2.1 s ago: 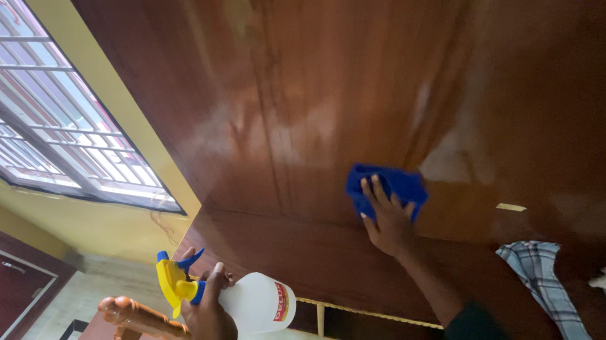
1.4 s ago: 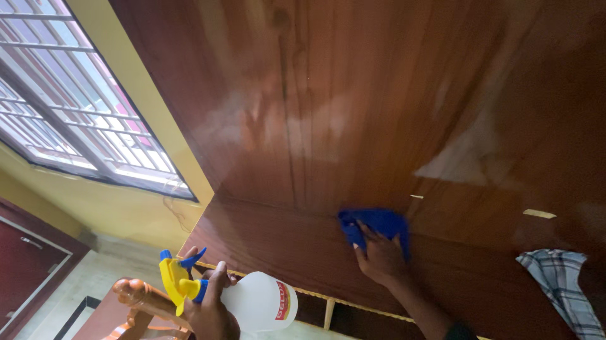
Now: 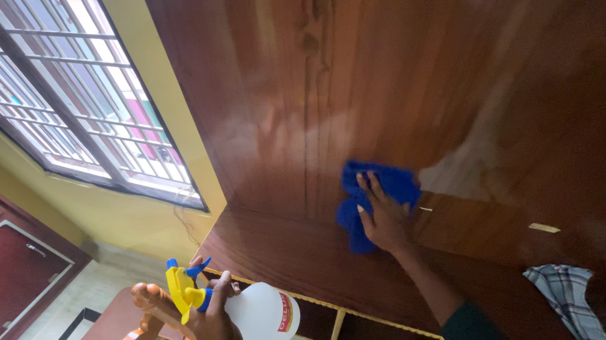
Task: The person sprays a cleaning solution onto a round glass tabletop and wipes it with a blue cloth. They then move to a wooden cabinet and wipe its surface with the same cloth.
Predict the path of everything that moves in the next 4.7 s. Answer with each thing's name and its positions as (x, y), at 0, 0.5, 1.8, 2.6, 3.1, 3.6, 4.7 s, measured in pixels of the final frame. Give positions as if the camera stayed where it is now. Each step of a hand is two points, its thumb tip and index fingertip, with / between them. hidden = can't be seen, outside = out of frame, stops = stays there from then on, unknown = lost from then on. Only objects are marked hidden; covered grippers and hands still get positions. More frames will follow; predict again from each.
blue cloth: (377, 198) (368, 187) (343, 237) (340, 238) (333, 243) (329, 224) (321, 193)
white spray bottle with yellow and blue nozzle: (246, 310) (242, 307) (235, 314) (227, 292) (221, 286) (214, 279) (209, 280)
left hand: (229, 276)/(199, 260) (225, 275)/(197, 260) (217, 282)/(189, 268) (210, 263)/(186, 249) (208, 254)/(190, 239) (202, 247)/(184, 230) (198, 250)/(182, 234)
right hand: (359, 209)/(362, 176) (349, 203)/(351, 168) (326, 242)/(331, 223) (323, 245)/(327, 241) (319, 242)/(332, 250) (314, 234)/(316, 206) (311, 204)/(309, 173)

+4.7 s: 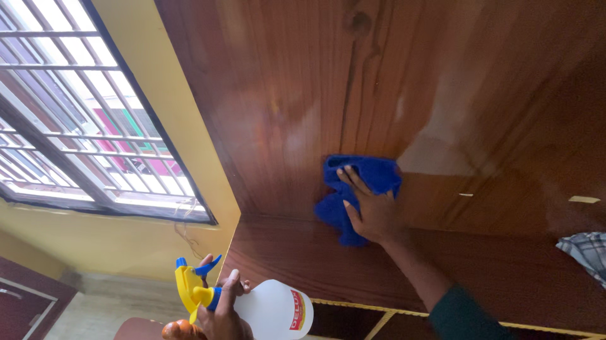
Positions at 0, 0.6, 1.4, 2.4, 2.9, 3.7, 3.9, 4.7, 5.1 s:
blue cloth: (358, 192) (355, 207) (341, 224) (342, 234) (379, 240) (414, 243) (413, 243) (361, 237) (354, 231)
white spray bottle with yellow and blue nozzle: (256, 307) (257, 309) (255, 312) (255, 320) (268, 314) (266, 317) (267, 315) (254, 325) (250, 322)
left hand: (237, 275)/(213, 259) (236, 278)/(210, 263) (233, 283)/(206, 269) (234, 287)/(206, 274) (249, 282)/(226, 266) (246, 287)/(222, 271) (247, 287)/(226, 270) (228, 296)/(211, 292) (224, 294)/(199, 283)
right hand: (347, 206)/(342, 172) (340, 220)/(336, 188) (326, 238)/(324, 215) (329, 233)/(342, 243) (370, 236)/(380, 247) (403, 238)/(412, 249) (399, 238)/(405, 234) (343, 240)/(347, 219) (336, 239)/(337, 219)

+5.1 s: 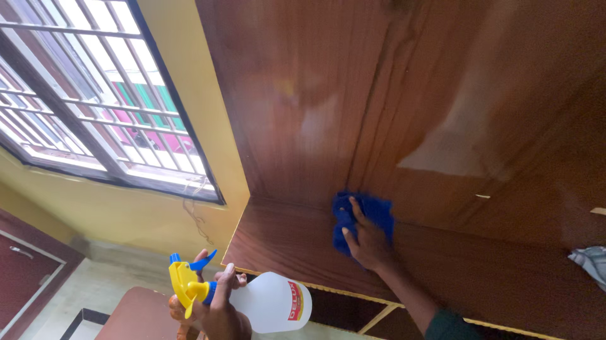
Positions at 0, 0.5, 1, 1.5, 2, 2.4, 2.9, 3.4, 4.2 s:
blue cloth: (363, 222) (356, 190) (364, 152) (359, 159) (346, 194) (336, 214) (333, 224) (329, 192) (335, 149)
left hand: (230, 271)/(206, 259) (227, 268)/(226, 269) (226, 274)/(199, 262) (225, 274)/(201, 260) (227, 275)/(194, 265) (228, 276)/(203, 266) (231, 275)/(201, 264) (230, 269)/(204, 263) (224, 271)/(199, 260)
right hand: (344, 229)/(347, 209) (344, 195)/(341, 172) (351, 160)/(347, 139) (346, 169)/(339, 144) (332, 205)/(329, 182) (323, 223)/(322, 196) (324, 217)/(335, 228) (323, 195)/(323, 166) (320, 157)/(317, 131)

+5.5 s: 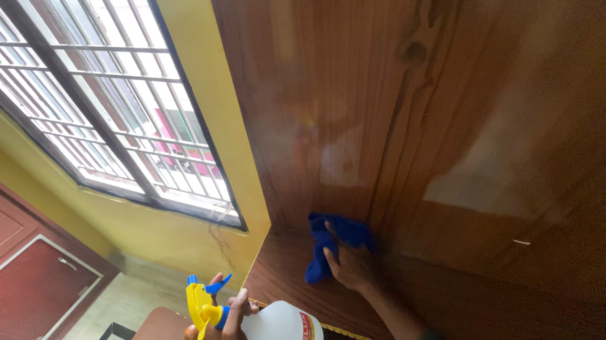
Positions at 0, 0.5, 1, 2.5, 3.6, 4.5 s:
blue cloth: (338, 243) (340, 255) (341, 256) (330, 197) (326, 248) (328, 246)
white spray bottle with yellow and blue nozzle: (266, 323) (268, 323) (266, 325) (262, 330) (259, 337) (258, 337)
left hand: (246, 299)/(243, 291) (225, 295)/(226, 274) (240, 294)/(222, 281) (239, 303)/(212, 286) (235, 311)/(208, 293) (233, 309)/(206, 293)
right hand: (326, 249)/(329, 222) (336, 254)/(337, 250) (335, 249)/(346, 259) (318, 212)/(317, 183) (319, 246)/(329, 264) (320, 252)/(326, 246)

